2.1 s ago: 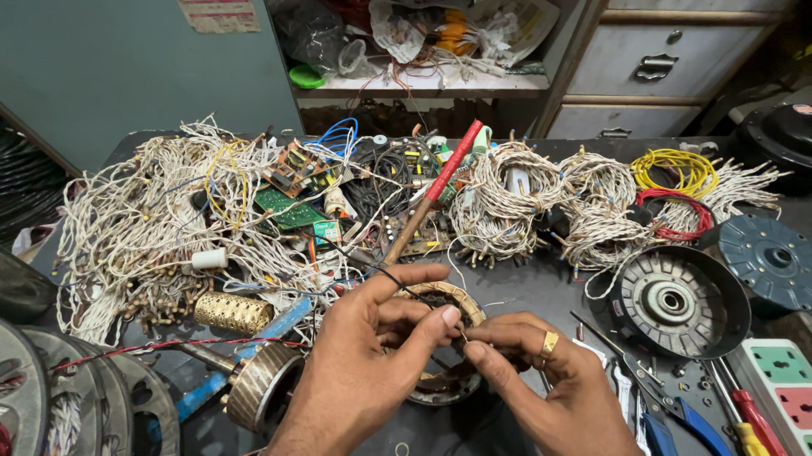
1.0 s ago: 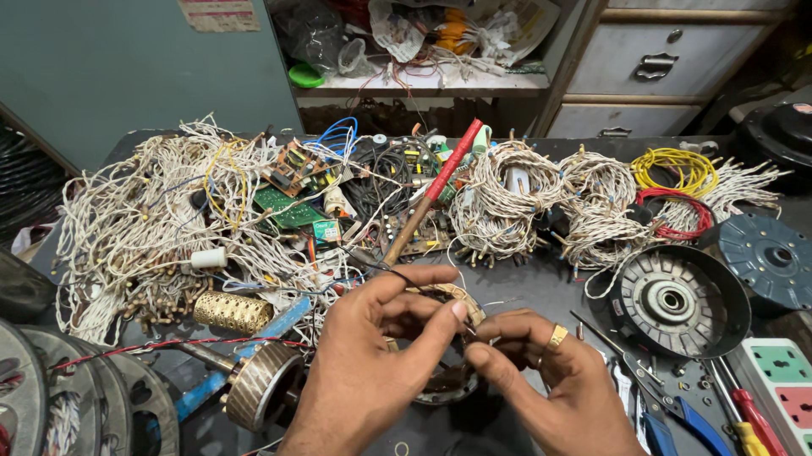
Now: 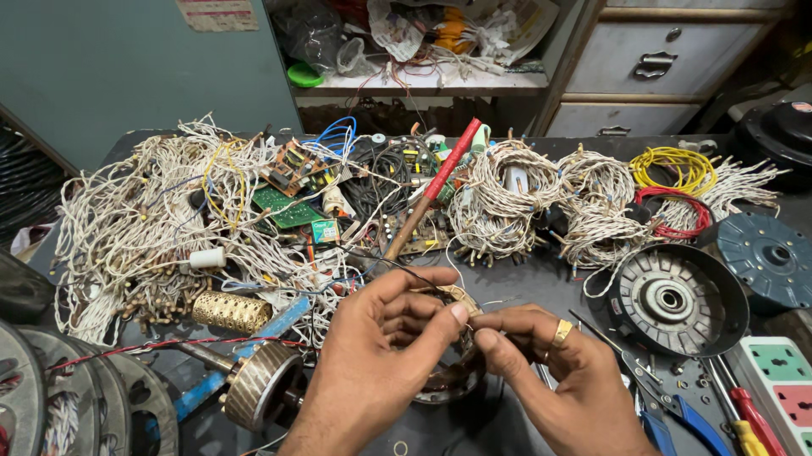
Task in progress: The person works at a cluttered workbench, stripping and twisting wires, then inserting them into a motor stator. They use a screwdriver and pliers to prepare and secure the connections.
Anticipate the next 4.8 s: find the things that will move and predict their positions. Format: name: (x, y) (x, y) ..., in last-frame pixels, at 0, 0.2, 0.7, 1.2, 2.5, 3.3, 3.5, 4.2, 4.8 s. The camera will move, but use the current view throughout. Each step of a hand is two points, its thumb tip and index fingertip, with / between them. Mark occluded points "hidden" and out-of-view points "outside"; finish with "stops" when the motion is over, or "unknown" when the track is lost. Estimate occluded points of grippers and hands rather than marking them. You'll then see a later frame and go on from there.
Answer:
thin black wire: (416, 276) (417, 275) (419, 273) (426, 273) (441, 281) (448, 281) (439, 304) (437, 303) (432, 302)
left hand: (462, 317)/(456, 285) (460, 315)/(452, 281) (465, 312)/(453, 279) (462, 305)/(430, 255) (493, 341)/(469, 267) (486, 335)/(475, 285) (492, 335)/(497, 322) (486, 326)/(488, 320) (482, 321)/(485, 319)
right hand: (490, 347)/(480, 327) (496, 347)/(485, 309) (496, 344)/(494, 327) (514, 342)/(501, 298) (512, 343)/(517, 326) (516, 341)/(507, 330) (514, 340)/(505, 328) (519, 350)/(515, 341) (514, 345)/(515, 321)

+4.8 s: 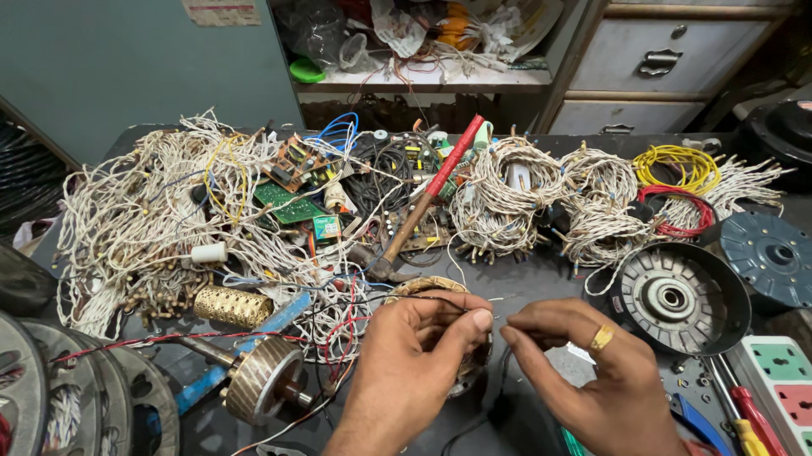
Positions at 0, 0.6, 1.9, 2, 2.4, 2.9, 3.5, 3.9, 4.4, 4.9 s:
thin black wire: (434, 299) (434, 302) (439, 288) (438, 285) (447, 285) (470, 279) (472, 277) (476, 275) (458, 272) (458, 275)
left hand: (484, 319)/(487, 317) (484, 327)/(492, 327) (484, 331)/(485, 298) (483, 329)/(482, 287) (490, 337)/(490, 286) (485, 320)/(497, 308) (487, 327)/(500, 316) (491, 331)/(501, 320) (480, 316)/(491, 307) (488, 323)/(497, 314)
right hand: (516, 343)/(518, 319) (508, 341)/(512, 316) (505, 361)/(511, 335) (507, 355)/(510, 332) (514, 367)/(511, 334) (507, 355)/(502, 336) (502, 348)/(491, 323) (500, 347)/(489, 331) (505, 349)/(500, 314) (501, 344)/(494, 329)

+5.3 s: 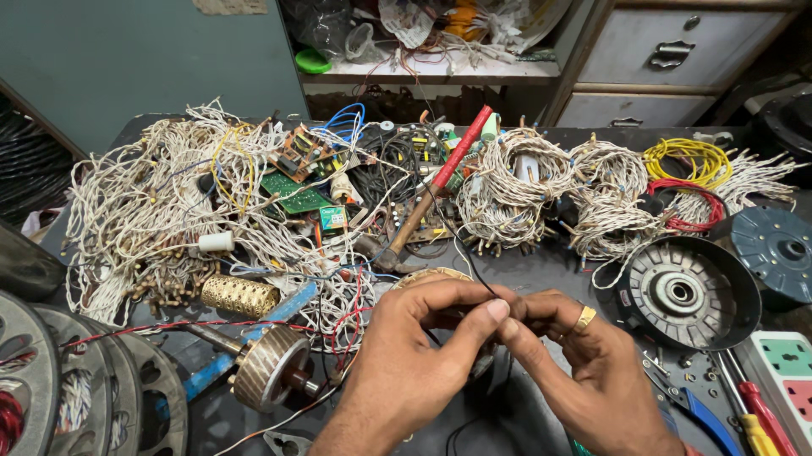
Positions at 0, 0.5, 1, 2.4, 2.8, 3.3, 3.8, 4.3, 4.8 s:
left hand: (497, 311)/(503, 304) (486, 303)/(493, 295) (483, 305)/(492, 296) (488, 309)/(496, 299) (489, 309)/(499, 300) (484, 307)/(494, 295) (485, 303)/(495, 294) stops
right hand: (512, 337)/(501, 320) (502, 371)/(496, 336) (501, 349)/(492, 336) (504, 341)/(490, 323) (505, 339)/(491, 320) (504, 344)/(494, 315) (507, 334)/(509, 294) (512, 330)/(505, 301) (504, 341)/(496, 314)

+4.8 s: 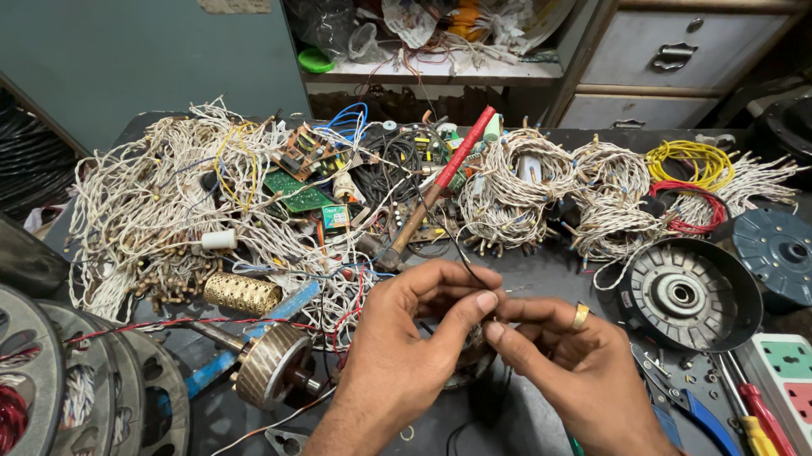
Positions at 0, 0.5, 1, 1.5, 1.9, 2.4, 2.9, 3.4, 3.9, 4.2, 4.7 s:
right hand: (504, 340)/(497, 314) (507, 340)/(528, 293) (504, 338)/(532, 286) (497, 350)/(507, 293) (492, 351)/(497, 320) (507, 344)/(488, 329) (507, 343)/(487, 333) (508, 338)/(490, 331) (513, 335)/(496, 323) (513, 329)/(496, 322) (510, 328)/(495, 322)

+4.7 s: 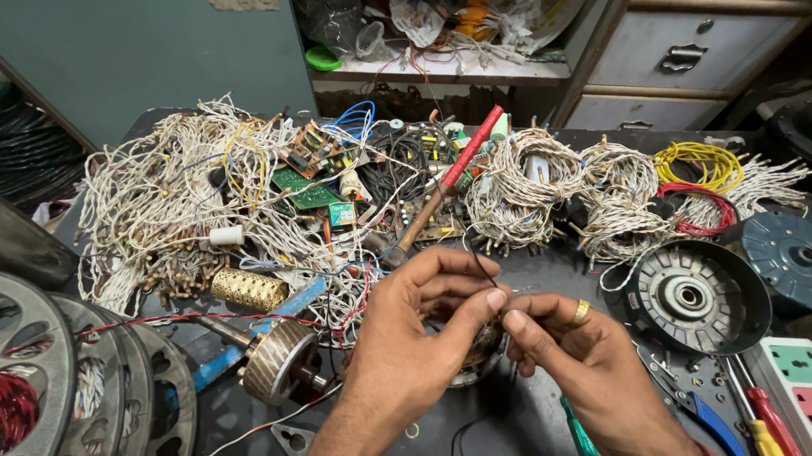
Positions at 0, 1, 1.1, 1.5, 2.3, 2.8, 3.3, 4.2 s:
thin black wire: (477, 258) (487, 258) (496, 255) (498, 250) (481, 249) (481, 247) (486, 257) (487, 257)
left hand: (497, 297)/(493, 279) (502, 301)/(489, 281) (502, 299)/(489, 279) (501, 301)/(488, 275) (496, 298)/(483, 268) (496, 298)/(483, 264) (511, 308)/(499, 268) (505, 295)/(488, 255)
right hand: (518, 326)/(502, 320) (509, 341)/(507, 321) (511, 341)/(506, 321) (516, 339)/(514, 304) (536, 324)/(526, 299) (519, 330)/(519, 293) (523, 340)/(527, 328) (520, 322)/(500, 317)

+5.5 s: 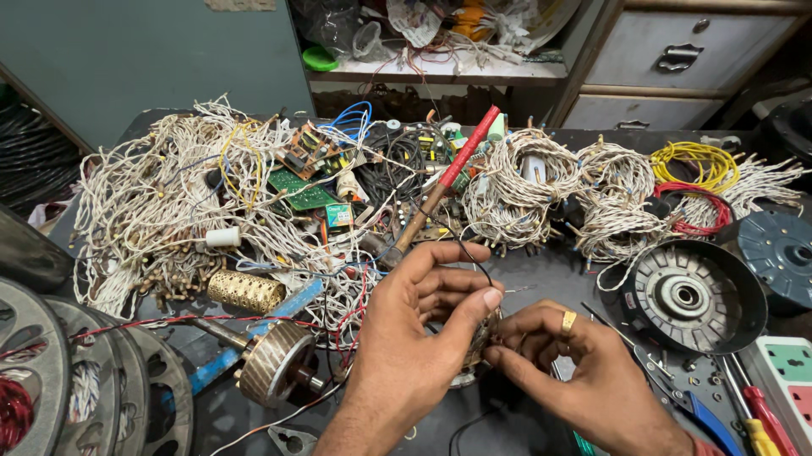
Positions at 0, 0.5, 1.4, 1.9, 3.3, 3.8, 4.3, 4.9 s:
thin black wire: (472, 258) (476, 260) (475, 258) (482, 257) (479, 262) (463, 275) (473, 259) (411, 272)
left hand: (492, 299)/(480, 256) (494, 304)/(484, 258) (489, 304)/(484, 255) (496, 306)/(483, 258) (498, 302)/(501, 296) (500, 297)/(500, 285) (483, 287)/(486, 281) (439, 300)/(439, 290)
right hand: (496, 363)/(498, 342) (514, 335)/(500, 320) (514, 334)/(496, 319) (519, 325)/(498, 313) (510, 319)/(494, 312) (511, 324)/(514, 316) (511, 320)/(496, 309) (513, 344)/(511, 321)

